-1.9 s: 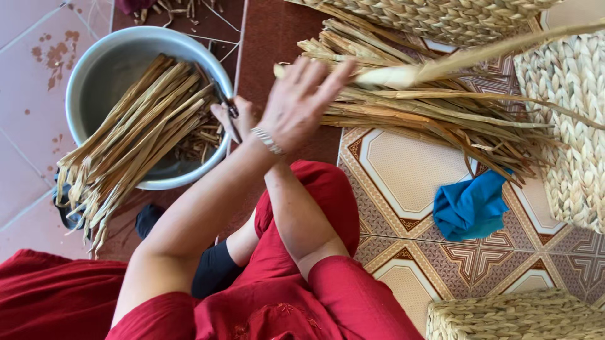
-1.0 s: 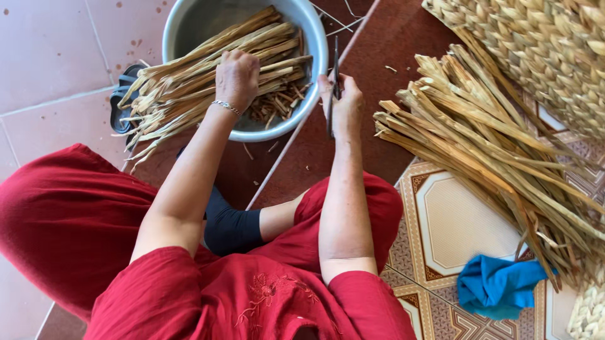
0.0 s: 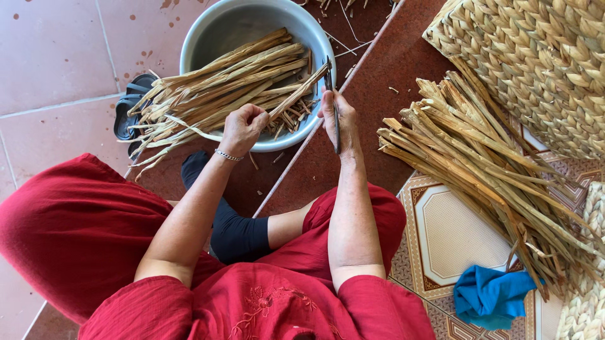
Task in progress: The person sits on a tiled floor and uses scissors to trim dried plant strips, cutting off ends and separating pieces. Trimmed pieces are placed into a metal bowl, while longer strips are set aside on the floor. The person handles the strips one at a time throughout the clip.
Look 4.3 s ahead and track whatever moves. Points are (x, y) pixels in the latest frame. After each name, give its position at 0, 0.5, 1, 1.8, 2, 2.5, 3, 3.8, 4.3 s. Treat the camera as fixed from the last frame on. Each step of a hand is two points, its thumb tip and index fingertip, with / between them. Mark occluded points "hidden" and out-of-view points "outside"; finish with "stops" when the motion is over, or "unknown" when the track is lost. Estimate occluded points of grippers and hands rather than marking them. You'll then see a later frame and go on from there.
metal scissors: (333, 102) (305, 106) (299, 110) (301, 105) (300, 103) (300, 104) (319, 101) (384, 100) (310, 109)
dried plant strip: (241, 130) (238, 140) (234, 141) (230, 135) (229, 132) (227, 132) (234, 143) (268, 112) (234, 150)
left hand: (265, 116)/(264, 117) (292, 81)/(295, 80) (288, 82)/(289, 85) (287, 81)/(287, 83) (283, 78)/(283, 82) (284, 78)/(284, 82) (284, 100)/(287, 94) (190, 90)/(195, 89) (250, 83)/(251, 79)
right hand: (327, 95)/(320, 91) (301, 109)/(301, 94) (289, 104)/(296, 100) (298, 100)/(291, 109) (301, 98)/(288, 98) (299, 103)/(290, 109) (322, 87)/(302, 95) (366, 98)/(377, 87) (299, 115)/(297, 104)

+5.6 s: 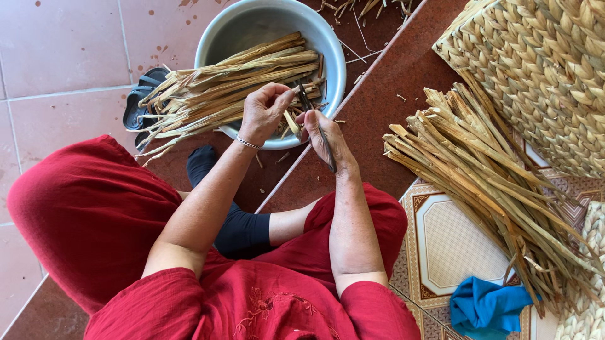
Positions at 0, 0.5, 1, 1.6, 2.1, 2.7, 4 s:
metal scissors: (313, 121) (311, 123) (327, 118) (345, 119) (364, 114) (357, 120) (342, 109)
dried plant strip: (282, 111) (280, 128) (263, 137) (283, 80) (582, 207) hidden hidden
left hand: (292, 94)/(292, 94) (294, 97)/(293, 97) (267, 82)/(268, 81) (299, 97)/(300, 102) (478, 150)/(514, 151) (358, 88)/(367, 82) (317, 118)/(317, 112)
right hand: (311, 112)/(299, 122) (311, 111)/(302, 130) (308, 122)/(316, 122) (322, 117)/(329, 115) (353, 100)/(353, 106) (353, 91)/(357, 88) (325, 116)/(337, 97)

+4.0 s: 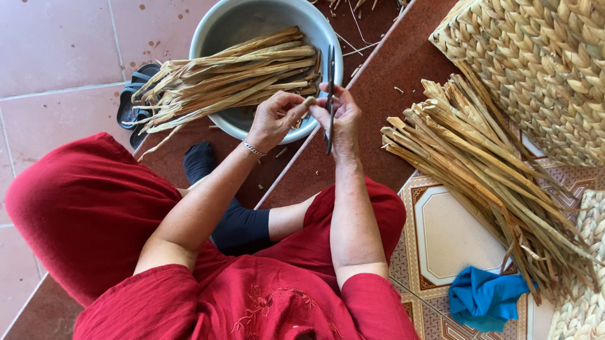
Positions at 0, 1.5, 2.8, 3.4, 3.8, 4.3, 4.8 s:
metal scissors: (330, 98) (302, 116) (343, 105) (318, 114) (322, 113) (316, 114) (322, 126)
dried plant strip: (222, 106) (216, 111) (227, 136) (247, 152) (247, 152) (259, 147) (346, 59)
left hand: (304, 109)/(305, 103) (289, 100)/(293, 105) (178, 137)/(186, 134) (244, 112)/(246, 102) (246, 116)/(251, 111) (254, 115)/(259, 96) (330, 93)/(323, 56)
right hand: (312, 106)/(324, 87) (294, 114)/(298, 108) (329, 96)/(330, 96) (314, 109)/(304, 104) (314, 107)/(307, 105) (300, 113)/(302, 115) (304, 116)/(303, 110)

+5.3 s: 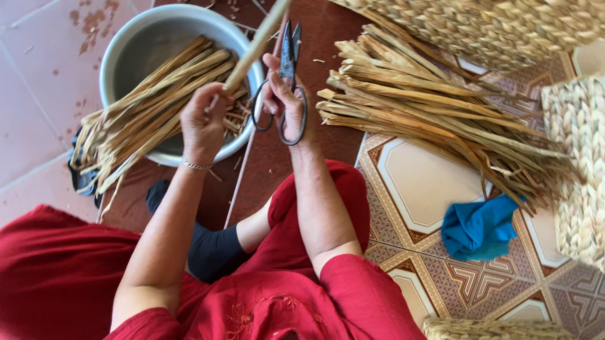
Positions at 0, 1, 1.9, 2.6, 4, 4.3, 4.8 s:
metal scissors: (285, 85) (271, 91) (255, 86) (232, 104) (290, 77) (247, 94) (238, 94)
dried plant strip: (255, 49) (433, 85) hidden hidden hidden hidden hidden
dried plant strip: hidden hidden (146, 122) (150, 149) (192, 154) (178, 173) (187, 177)
left hand: (231, 98)/(229, 87) (350, 118)/(365, 103) (178, 100)/(180, 99) (193, 99)/(199, 95) (131, 116)/(132, 104) (170, 113)/(173, 106) (176, 120)/(181, 117)
right hand: (276, 79)/(266, 66) (259, 77)/(260, 77) (244, 76)/(246, 82) (220, 100)/(220, 91) (269, 71)/(286, 67) (239, 92)/(238, 92) (235, 94)/(230, 94)

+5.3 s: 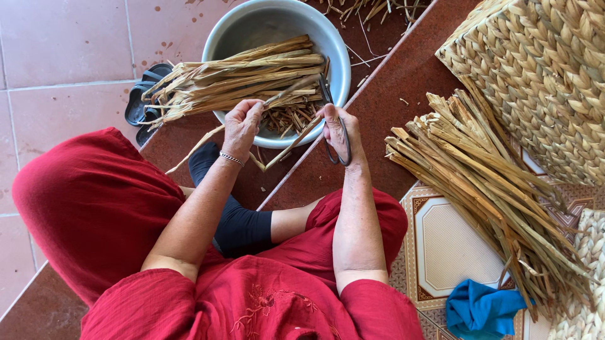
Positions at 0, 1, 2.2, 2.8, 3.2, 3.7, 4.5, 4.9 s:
metal scissors: (333, 115) (351, 118) (348, 117) (349, 105) (366, 105) (355, 103) (341, 103) (313, 117)
dried plant strip: (263, 168) (280, 93) (498, 163) hidden hidden hidden hidden hidden
dried plant strip: (225, 127) (225, 127) (225, 127) (243, 125) (267, 123) (285, 140) (261, 150) (248, 147)
left hand: (261, 104)/(265, 104) (265, 81)/(267, 85) (343, 111)/(352, 101) (261, 119)/(258, 112) (266, 129)/(265, 122) (298, 135)/(301, 125) (314, 111)/(313, 110) (295, 87)/(297, 84)
right hand: (329, 110)/(318, 119) (335, 116)/(336, 111) (355, 98)/(349, 91) (343, 96)/(342, 97) (352, 97)/(354, 97) (341, 111)/(343, 90) (322, 107)/(330, 96) (306, 116)/(309, 98)

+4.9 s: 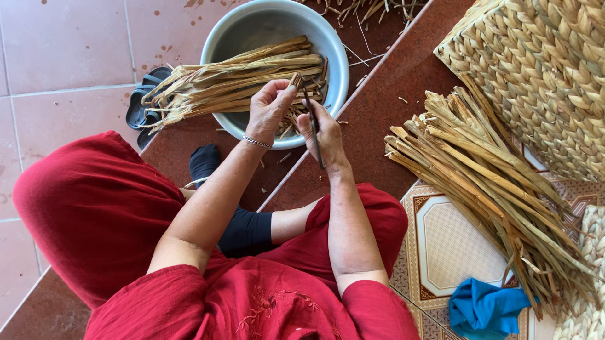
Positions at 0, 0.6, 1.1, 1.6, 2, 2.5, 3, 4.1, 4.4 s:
metal scissors: (311, 119) (304, 119) (333, 112) (366, 111) (338, 121) (331, 108) (335, 114) (361, 126) (362, 121)
dried plant strip: (248, 149) (244, 153) (253, 148) (242, 99) (266, 148) (259, 156) (239, 129) (430, 111) (507, 177)
left hand: (292, 89)/(294, 86) (291, 93)/(294, 94) (300, 124)/(297, 106) (200, 84)/(215, 82) (231, 87)/(236, 77) (259, 112)/(260, 103) (252, 111)/(256, 98) (343, 116)/(357, 111) (493, 179)/(520, 180)
right hand: (303, 118)/(306, 100) (297, 117)/(301, 117) (320, 107)/(321, 104) (356, 105)/(356, 101) (329, 108)/(333, 108) (333, 108)/(320, 100) (331, 105)/(321, 115) (377, 100)/(356, 99) (372, 102)/(358, 105)

